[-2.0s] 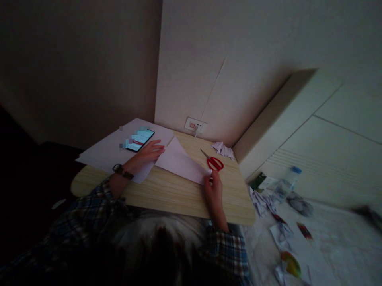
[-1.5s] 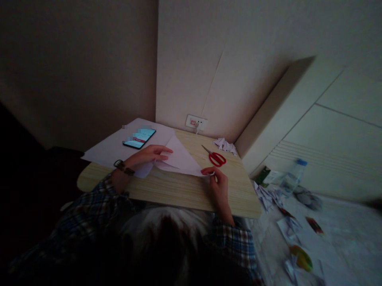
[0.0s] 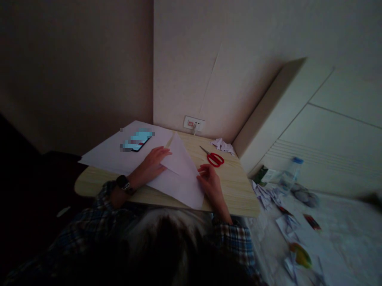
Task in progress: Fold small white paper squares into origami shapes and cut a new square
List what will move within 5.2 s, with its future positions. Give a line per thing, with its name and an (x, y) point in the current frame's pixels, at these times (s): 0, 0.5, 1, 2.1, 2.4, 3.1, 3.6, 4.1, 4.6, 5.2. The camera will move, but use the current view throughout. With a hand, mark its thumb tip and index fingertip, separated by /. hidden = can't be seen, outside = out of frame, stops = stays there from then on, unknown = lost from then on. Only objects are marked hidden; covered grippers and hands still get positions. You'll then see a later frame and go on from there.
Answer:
folded white paper sheet: (180, 173) (193, 162) (195, 115) (186, 156) (189, 157) stops
left hand: (165, 165)/(172, 155) (187, 148)/(199, 137) (183, 120)/(179, 118) (167, 137)/(168, 136) (165, 137)/(166, 137) (161, 136)/(161, 135) (161, 136)/(161, 136) (162, 137)/(163, 136) (164, 138)/(166, 140) (165, 139)/(167, 138)
right hand: (199, 177)/(200, 169) (211, 151)/(207, 144) (219, 151)/(234, 140) (200, 153)/(198, 151) (204, 152)/(202, 149) stops

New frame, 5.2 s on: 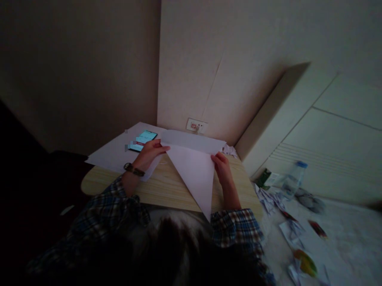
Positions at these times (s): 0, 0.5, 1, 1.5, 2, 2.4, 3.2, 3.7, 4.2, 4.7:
left hand: (169, 140)/(170, 140) (168, 139)/(168, 138) (168, 140)/(169, 140) (168, 148)/(169, 147) (171, 143)/(170, 147) (169, 141)/(167, 146) (171, 145)/(170, 143) (173, 144)/(172, 144) (170, 142)/(169, 145) (174, 147)/(169, 145)

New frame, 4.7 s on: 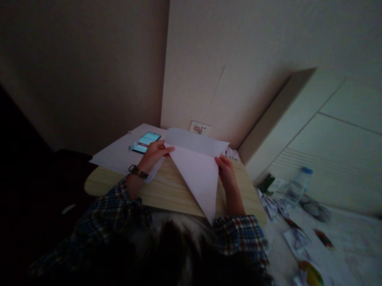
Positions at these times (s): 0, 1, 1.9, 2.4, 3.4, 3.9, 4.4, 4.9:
folded white paper sheet: (198, 162) (196, 160) (195, 169) (202, 156) (194, 160) (197, 156) (198, 150) (186, 183)
left hand: (178, 149)/(173, 148) (167, 139)/(167, 136) (164, 136)/(165, 133) (169, 141)/(169, 138) (167, 140)/(166, 138) (176, 145)/(174, 140) (168, 128)/(163, 124) (158, 172)/(168, 173)
right hand: (215, 156)/(212, 155) (215, 156)/(212, 155) (217, 153)/(214, 154) (218, 154)/(215, 152) (211, 156)/(209, 157) (216, 155)/(221, 156) (229, 153)/(226, 148) (210, 187)/(204, 172)

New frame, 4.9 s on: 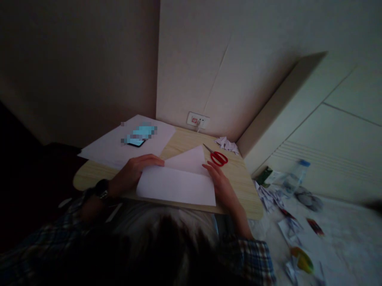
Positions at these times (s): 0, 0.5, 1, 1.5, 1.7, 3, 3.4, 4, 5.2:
folded white paper sheet: (182, 178) (184, 183) (187, 176) (186, 173) (186, 172) (186, 172) (186, 171) (186, 171) (188, 173)
left hand: (152, 166)/(163, 167) (159, 174)/(168, 176) (162, 183)/(166, 184) (160, 178)/(154, 183) (160, 177)/(156, 180) (162, 177)/(154, 179) (160, 176)/(157, 174) (164, 180)/(170, 177) (161, 162)/(166, 166)
right hand: (208, 181)/(201, 166) (208, 187)/(197, 181) (205, 189)/(199, 192) (205, 185)/(209, 192) (205, 182)/(208, 189) (205, 183)/(208, 179) (196, 186)/(191, 186) (194, 183)/(191, 185) (211, 177)/(210, 180)

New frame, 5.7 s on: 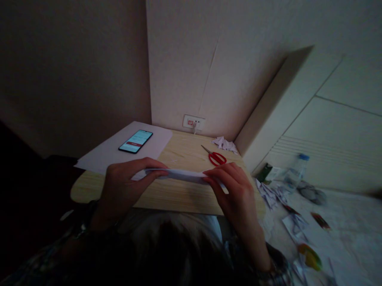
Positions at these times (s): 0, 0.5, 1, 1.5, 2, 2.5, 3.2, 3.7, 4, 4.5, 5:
folded white paper sheet: (184, 176) (184, 177) (181, 177) (182, 180) (183, 181) (195, 190) (194, 188) (192, 182) (195, 185) (194, 188) (196, 188)
left hand: (164, 168)/(166, 171) (163, 166)/(162, 171) (163, 168)/(161, 174) (158, 169)/(163, 170) (153, 164)/(161, 165) (193, 184)/(193, 183) (189, 180)/(187, 184) (180, 170)/(177, 177) (186, 173)/(184, 177) (189, 171)/(185, 183) (190, 174)/(191, 183)
right hand: (206, 176)/(204, 180) (213, 175)/(212, 184) (205, 177)/(205, 184) (207, 180)/(205, 186) (208, 183)/(204, 190) (205, 183)/(199, 191) (199, 182)/(197, 185) (219, 176)/(218, 184) (218, 176)/(213, 186) (210, 176)/(208, 183) (207, 179)/(203, 188)

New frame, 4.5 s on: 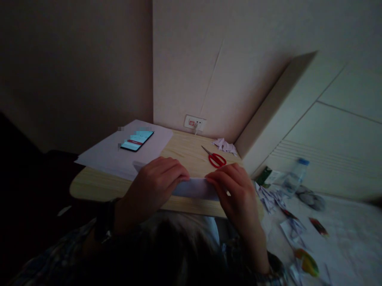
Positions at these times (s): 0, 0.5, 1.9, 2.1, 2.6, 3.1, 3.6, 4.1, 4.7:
folded white paper sheet: (192, 188) (194, 188) (193, 182) (196, 182) (197, 181) (193, 176) (191, 172) (190, 170) (189, 176)
left hand: (188, 171)/(184, 182) (189, 173)/(189, 183) (188, 172)/(186, 179) (189, 175)/(186, 180) (189, 177)/(186, 181) (183, 174)/(184, 169) (173, 166)/(166, 165) (175, 164)/(168, 173) (169, 164)/(167, 166)
right hand: (208, 176)/(206, 183) (206, 179)/(201, 188) (213, 176)/(213, 178) (221, 177)/(222, 184) (218, 177)/(217, 181) (216, 176)/(213, 181) (220, 176)/(217, 181) (211, 176)/(209, 182) (212, 180)/(206, 187)

